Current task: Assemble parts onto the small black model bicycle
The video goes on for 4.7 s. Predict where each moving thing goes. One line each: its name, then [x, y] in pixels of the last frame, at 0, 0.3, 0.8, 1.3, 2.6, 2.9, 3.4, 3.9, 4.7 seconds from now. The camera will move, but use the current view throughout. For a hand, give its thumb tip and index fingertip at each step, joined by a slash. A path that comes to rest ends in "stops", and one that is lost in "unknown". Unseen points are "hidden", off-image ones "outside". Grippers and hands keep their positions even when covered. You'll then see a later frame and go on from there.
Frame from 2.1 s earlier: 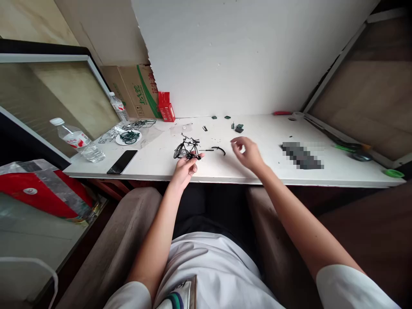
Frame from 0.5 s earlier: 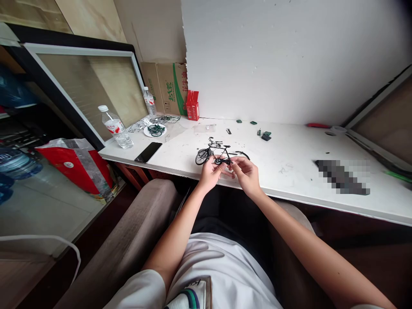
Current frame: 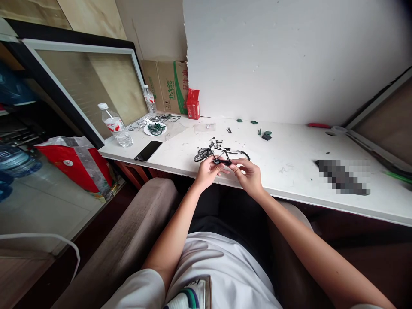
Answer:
right hand: [230, 166]/[229, 163] [230, 168]/[227, 165] [229, 170]/[226, 169] [231, 170]/[229, 172] [230, 171]/[227, 170] [231, 173]/[227, 169] [230, 174]/[226, 171] [232, 175]/[223, 169] [234, 174]/[225, 166]

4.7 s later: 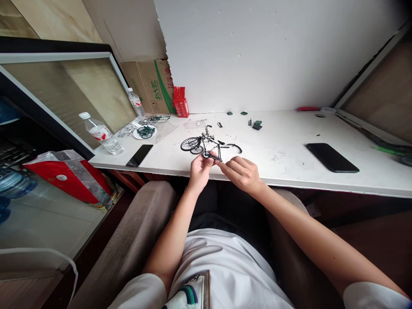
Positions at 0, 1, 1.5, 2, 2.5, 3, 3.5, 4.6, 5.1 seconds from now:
small black model bicycle: [203, 146] [206, 157] [205, 159] [207, 159] [208, 158] [208, 157] [209, 153] [207, 148] [206, 148]
left hand: [213, 157]/[215, 155] [221, 161]/[217, 156] [220, 162]/[215, 156] [221, 163]/[217, 158] [222, 163]/[219, 157] [223, 161]/[220, 156] [223, 157]/[219, 155] [219, 156]/[217, 153] [219, 157]/[217, 154]
right hand: [225, 168]/[215, 161] [227, 163]/[223, 161] [222, 159]/[225, 158] [223, 158]/[222, 161] [225, 157]/[222, 160] [227, 155]/[223, 159] [236, 151]/[237, 155] [317, 153]/[338, 152] [331, 150]/[336, 154]

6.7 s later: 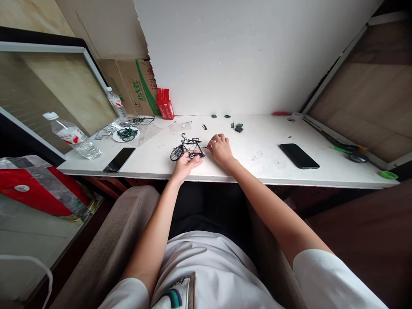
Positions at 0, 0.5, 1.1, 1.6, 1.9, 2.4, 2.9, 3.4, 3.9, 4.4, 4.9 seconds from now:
small black screwdriver: [207, 147] [223, 141] [224, 145] [223, 145] [222, 146] [223, 146] [225, 146] [225, 146] [225, 146] [208, 133] [191, 144]
left hand: [200, 156]/[198, 153] [199, 155]/[196, 152] [197, 155]/[194, 152] [195, 155]/[192, 153] [196, 155]/[192, 153] [196, 156]/[192, 151] [193, 155]/[193, 152] [192, 151]/[191, 150] [190, 153]/[192, 148] stops
right hand: [209, 145]/[208, 146] [228, 142]/[227, 144] [223, 144]/[224, 147] [221, 145]/[222, 147] [219, 146]/[220, 147] [210, 143]/[211, 148] [194, 151]/[195, 154] [189, 157]/[190, 158] [230, 148]/[231, 149] [215, 126]/[213, 129] [200, 138]/[197, 139]

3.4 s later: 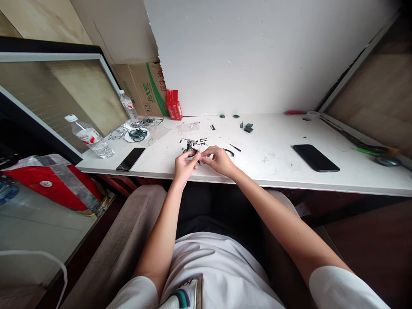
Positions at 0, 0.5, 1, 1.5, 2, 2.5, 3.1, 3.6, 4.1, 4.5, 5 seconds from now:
small black model bicycle: [192, 149] [197, 150] [199, 147] [198, 149] [197, 149] [198, 150] stops
small black screwdriver: [235, 148] [235, 147] [218, 134] [202, 145] [202, 147] [203, 149] stops
right hand: [198, 158]/[199, 159] [239, 149]/[241, 150] [225, 127]/[222, 130] [210, 139]/[206, 141] [207, 141]/[203, 137] [205, 144]/[204, 138] [205, 144]/[206, 137] [205, 144]/[206, 139] [209, 141]/[211, 140] [206, 143]/[208, 141] [207, 143]/[204, 134]

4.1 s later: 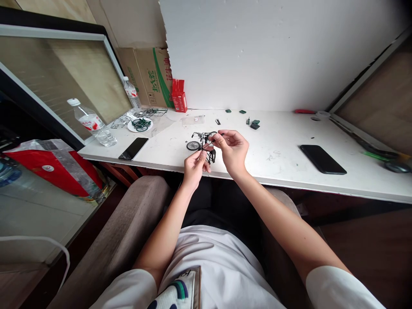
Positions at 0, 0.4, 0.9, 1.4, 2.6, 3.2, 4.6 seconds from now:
small black model bicycle: [205, 146] [204, 145] [204, 147] [203, 147] [198, 145] [190, 145] [189, 146]
small black screwdriver: [210, 142] [210, 143] [210, 143] [211, 143] [212, 150] hidden [251, 145]
left hand: [207, 150]/[211, 149] [205, 150]/[210, 148] [206, 150]/[210, 149] [206, 150]/[209, 149] [203, 149]/[204, 146] [199, 151]/[197, 147] [197, 151]/[194, 147]
right hand: [217, 134]/[218, 133] [214, 136]/[215, 134] [215, 136]/[212, 127] [220, 134]/[213, 131] [203, 152]/[205, 156] [248, 142]/[244, 132] [213, 152]/[207, 151]

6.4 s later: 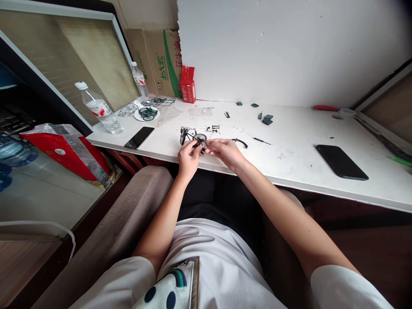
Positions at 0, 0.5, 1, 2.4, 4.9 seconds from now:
small black model bicycle: [194, 141] [193, 141] [192, 139] [195, 137] [194, 131]
left hand: [202, 145]/[201, 142] [200, 144]/[199, 145] [199, 139]/[198, 140] [202, 139]/[200, 138] [199, 132]/[199, 135]
right hand: [205, 142]/[206, 144] [208, 136]/[204, 143] [300, 129]/[302, 128] unknown

